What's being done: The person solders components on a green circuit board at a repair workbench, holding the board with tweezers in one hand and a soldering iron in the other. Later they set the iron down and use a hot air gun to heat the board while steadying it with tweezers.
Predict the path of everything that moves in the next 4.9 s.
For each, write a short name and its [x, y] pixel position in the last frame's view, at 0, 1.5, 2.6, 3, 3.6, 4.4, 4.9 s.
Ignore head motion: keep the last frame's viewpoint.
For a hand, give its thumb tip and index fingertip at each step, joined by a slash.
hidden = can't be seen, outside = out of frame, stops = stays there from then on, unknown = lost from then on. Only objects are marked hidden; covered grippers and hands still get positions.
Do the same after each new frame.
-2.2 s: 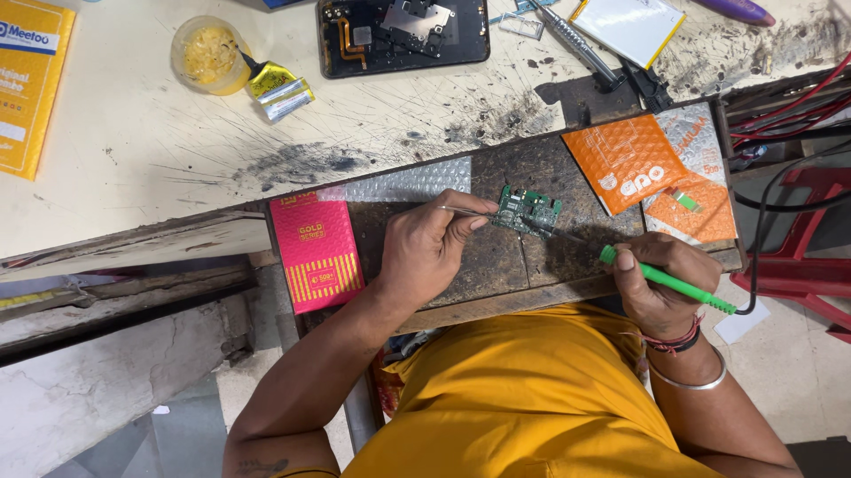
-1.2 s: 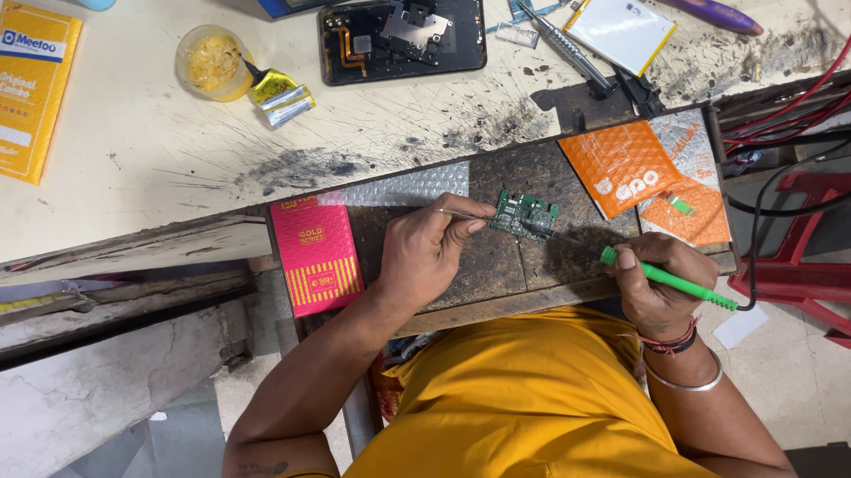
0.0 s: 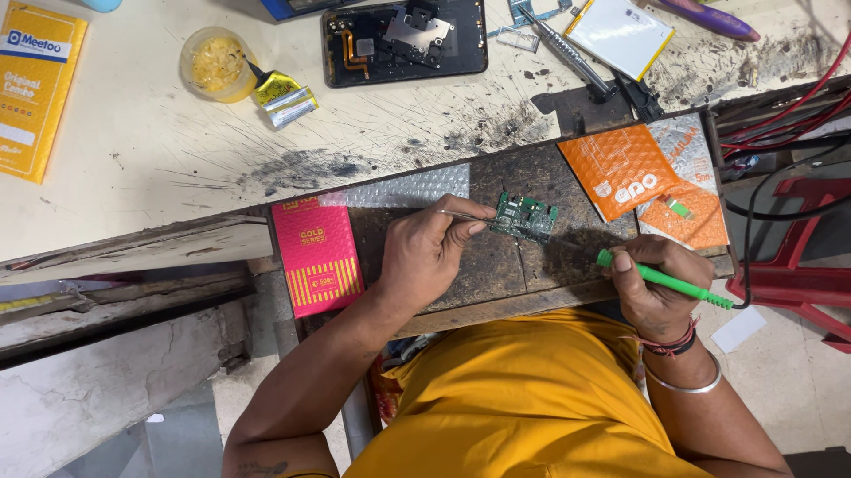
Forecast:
green soldering iron: [644, 272] [636, 269] [626, 269] [619, 263] [615, 255] [610, 258] [602, 266]
metal tweezers: [469, 218] [463, 217] [463, 220] [458, 216] [454, 208] [450, 213] [436, 222]
green circuit board: [525, 218] [519, 219] [510, 221] stops
left hand: [483, 221]/[482, 209] [474, 221]/[475, 209] [467, 219]/[468, 210] [464, 217]/[465, 208] [462, 211]/[463, 205] [459, 216]/[453, 214] [451, 226]/[451, 218]
right hand: [621, 249]/[628, 261] [614, 249]/[619, 258] [603, 247]/[609, 256] [595, 244]/[597, 253] [594, 237]/[594, 249] [589, 240]/[590, 248] [583, 248]/[585, 258]

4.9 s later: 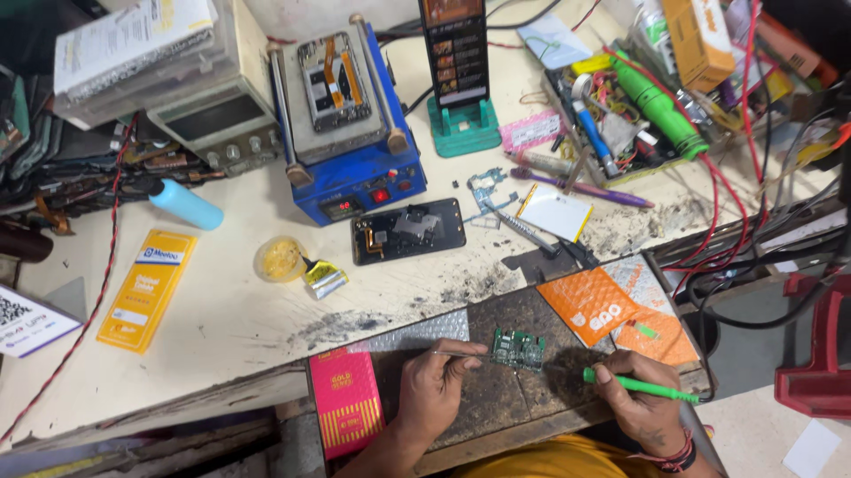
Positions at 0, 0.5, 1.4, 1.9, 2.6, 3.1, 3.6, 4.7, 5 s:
green soldering iron: [624, 382] [626, 369] [631, 349] [640, 350] [657, 368] [662, 378] [660, 375] [641, 371] [643, 370]
metal tweezers: [460, 355] [467, 343] [479, 334] [484, 331] [493, 344] [495, 349] [495, 348] [485, 339] [485, 339]
green circuit board: [519, 349] [515, 347] [521, 339] [530, 341] [538, 348] stops
left hand: [473, 356]/[472, 350] [477, 346]/[478, 339] [484, 333]/[485, 329] [492, 335]/[493, 330] [502, 347]/[502, 342] [505, 352]/[502, 345] [504, 352]/[502, 344] [490, 338]/[485, 340] [491, 338]/[486, 339]
right hand: [600, 366]/[606, 376] [600, 355]/[603, 365] [610, 335]/[612, 343] [617, 336]/[621, 344] [629, 352]/[635, 358] [634, 358]/[645, 370] [631, 357]/[641, 366] [613, 355]/[620, 363] [616, 355]/[624, 364]

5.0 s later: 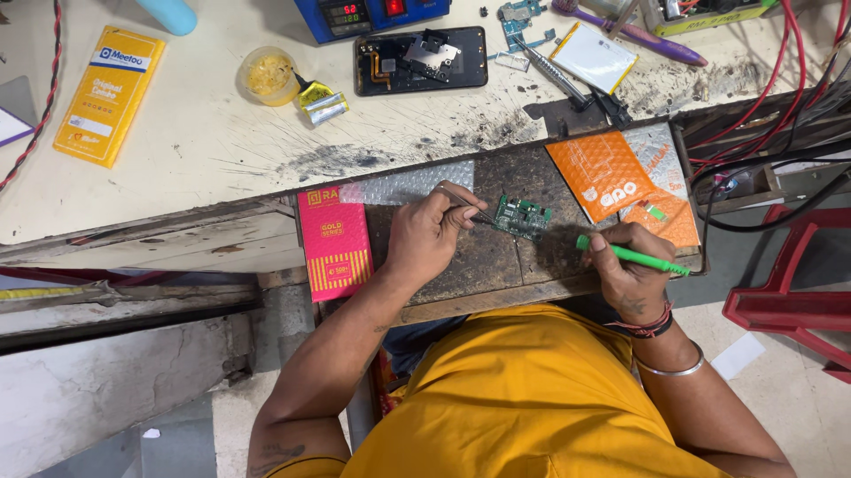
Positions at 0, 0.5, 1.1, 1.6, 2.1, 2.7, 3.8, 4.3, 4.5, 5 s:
green soldering iron: [617, 251] [618, 251] [619, 252] [616, 251] [614, 250] [612, 249] [605, 241] stops
right hand: [595, 235]/[599, 245] [598, 234]/[601, 245] [598, 234]/[603, 245] [594, 236]/[599, 246] [590, 236]/[596, 246] [589, 233]/[594, 243] [585, 227]/[587, 235] stops

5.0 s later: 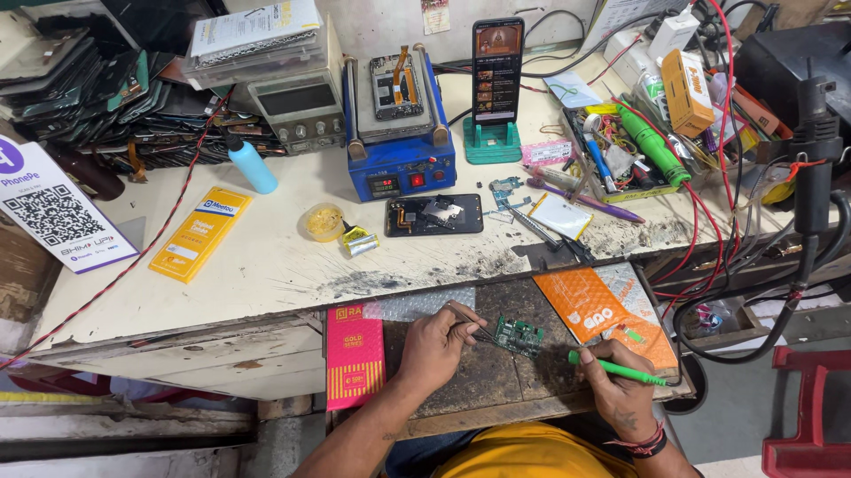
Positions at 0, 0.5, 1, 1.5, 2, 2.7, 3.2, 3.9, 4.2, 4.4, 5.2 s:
green soldering iron: [604, 365] [605, 366] [604, 366] [605, 366] [606, 369] stops
right hand: [584, 352]/[586, 360] [585, 351]/[586, 360] [584, 351]/[584, 360] [587, 353]/[586, 360] [586, 354]/[587, 362] [586, 356]/[587, 364] [584, 356]/[587, 364] [594, 359]/[599, 371] stops

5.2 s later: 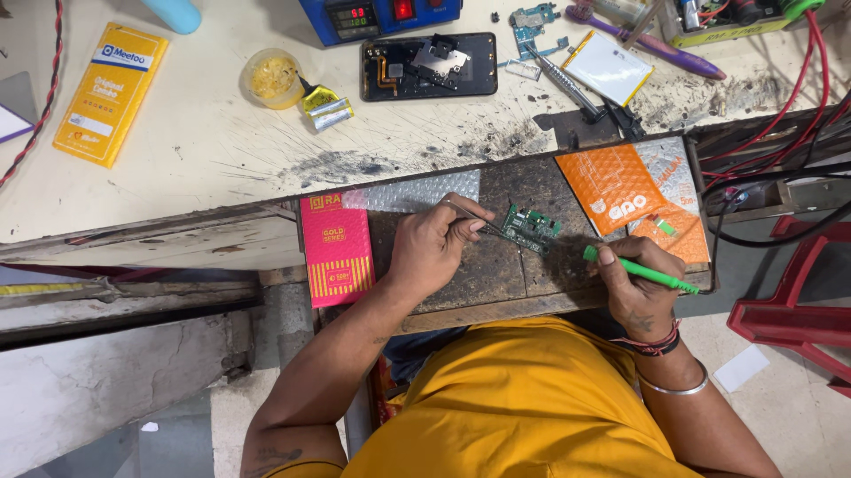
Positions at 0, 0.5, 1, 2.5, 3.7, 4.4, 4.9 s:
green soldering iron: [625, 264] [625, 263] [629, 267] [628, 267] [620, 256] [615, 253] [613, 249]
right hand: [605, 247]/[608, 257] [605, 245]/[609, 256] [608, 247]/[613, 258] [606, 248]/[610, 258] [600, 241]/[599, 247] [593, 238]/[593, 248] [595, 234]/[593, 240]

